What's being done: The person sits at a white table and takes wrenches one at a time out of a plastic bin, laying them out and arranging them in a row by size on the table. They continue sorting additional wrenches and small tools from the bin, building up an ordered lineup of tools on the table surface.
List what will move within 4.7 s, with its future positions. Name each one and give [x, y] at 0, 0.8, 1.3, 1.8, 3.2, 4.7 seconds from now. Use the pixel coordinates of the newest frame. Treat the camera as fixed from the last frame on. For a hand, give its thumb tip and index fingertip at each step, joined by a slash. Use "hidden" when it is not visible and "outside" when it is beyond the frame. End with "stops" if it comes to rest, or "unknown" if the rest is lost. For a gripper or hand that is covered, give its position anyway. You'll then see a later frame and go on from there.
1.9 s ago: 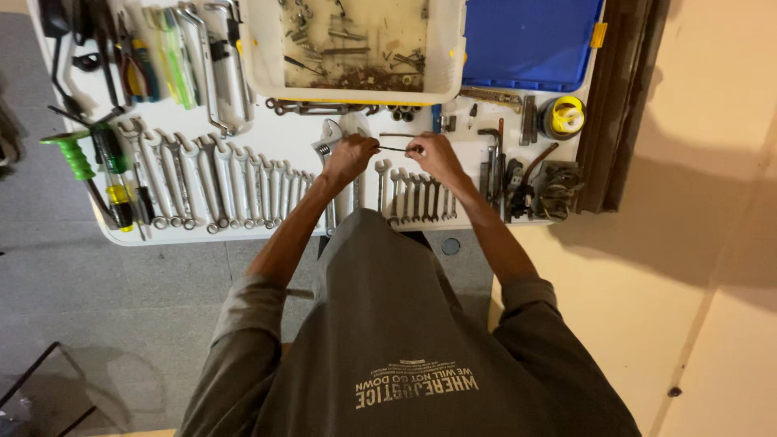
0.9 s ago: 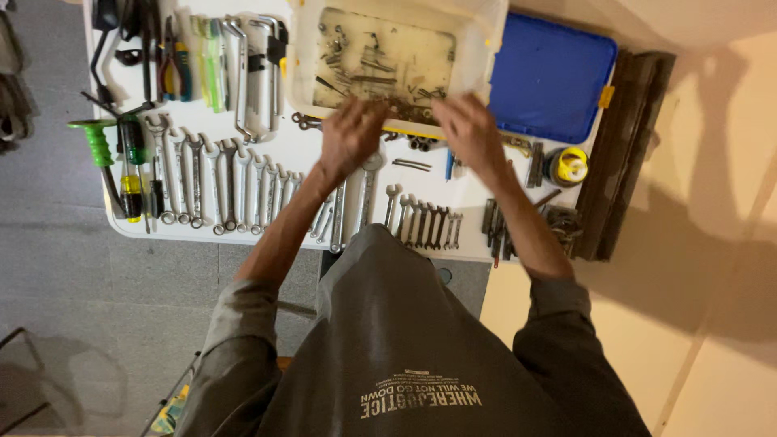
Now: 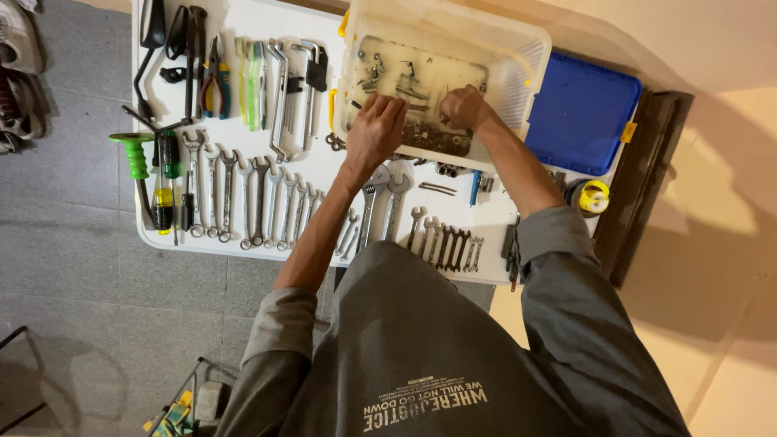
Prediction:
thin dark metal nail: hidden [437, 205] [420, 193] [423, 189] [424, 196] [424, 196]
left hand: [404, 108]/[402, 106] [434, 213]/[443, 206] [437, 198]/[439, 192] [427, 193]/[432, 188] [401, 127]/[402, 118] [432, 189]/[438, 181]
right hand: [451, 121]/[451, 115] [440, 215]/[437, 210] [428, 199]/[430, 194] [438, 198]/[441, 195] [450, 125]/[447, 127] [457, 204]/[458, 196]

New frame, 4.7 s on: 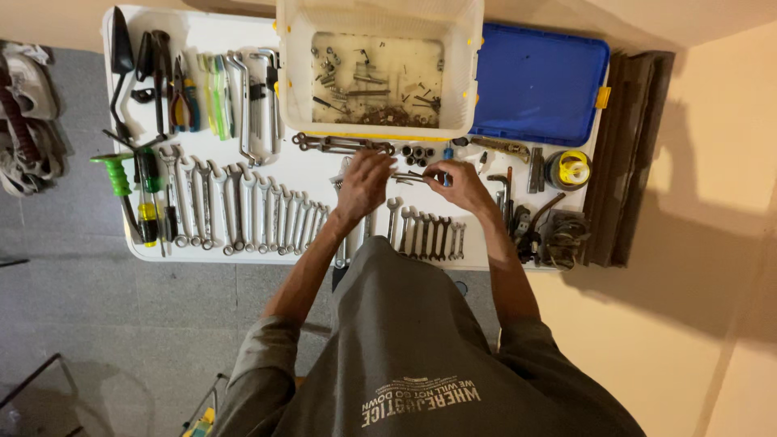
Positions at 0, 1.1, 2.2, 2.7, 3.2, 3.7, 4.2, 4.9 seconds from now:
thin dark metal nail: [419, 175] [403, 175] [401, 173] [401, 173] [401, 173] hidden hidden hidden
thin dark metal nail: hidden hidden hidden hidden [417, 95] [408, 174] [398, 176] [402, 180]
left hand: [394, 169]/[396, 160] [397, 164]/[408, 159] [339, 88]/[343, 74] [339, 94]/[340, 76] [347, 102]/[347, 85] [395, 171]/[398, 159] [396, 173]/[403, 153] [395, 176]/[401, 162]
right hand: [426, 184]/[426, 176] [414, 179]/[411, 171] [422, 95]/[418, 96] [409, 97]/[410, 100] [413, 101]/[413, 94] [417, 177]/[416, 171] [406, 177]/[406, 171] [409, 178]/[407, 168]

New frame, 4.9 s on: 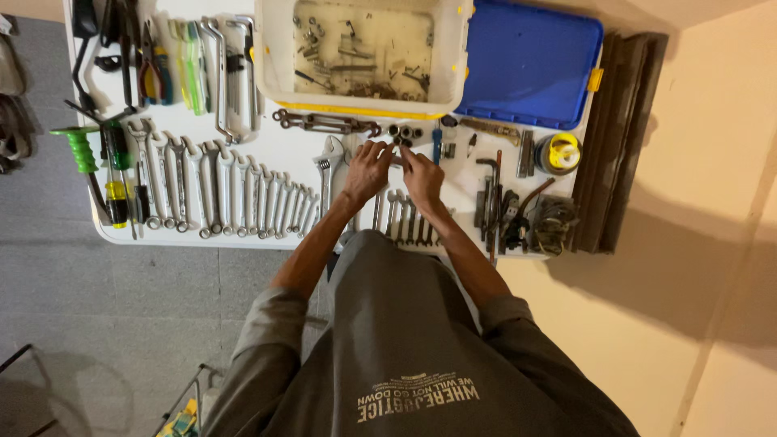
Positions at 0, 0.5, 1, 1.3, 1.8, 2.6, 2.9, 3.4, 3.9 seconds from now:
left hand: [391, 152]/[397, 138] [366, 50]/[368, 45] [354, 42]/[357, 35] [353, 42]/[355, 35] [361, 50]/[366, 40] [390, 164]/[393, 160] [384, 145]/[393, 144] [380, 142]/[388, 142] [372, 117]/[380, 107]
right hand: [404, 158]/[403, 147] [398, 35]/[397, 29] [414, 62]/[416, 65] [412, 63]/[412, 67] [399, 75]/[401, 63] [406, 171]/[406, 166] [392, 159]/[395, 152] [396, 157]/[396, 151] [412, 138]/[411, 132]

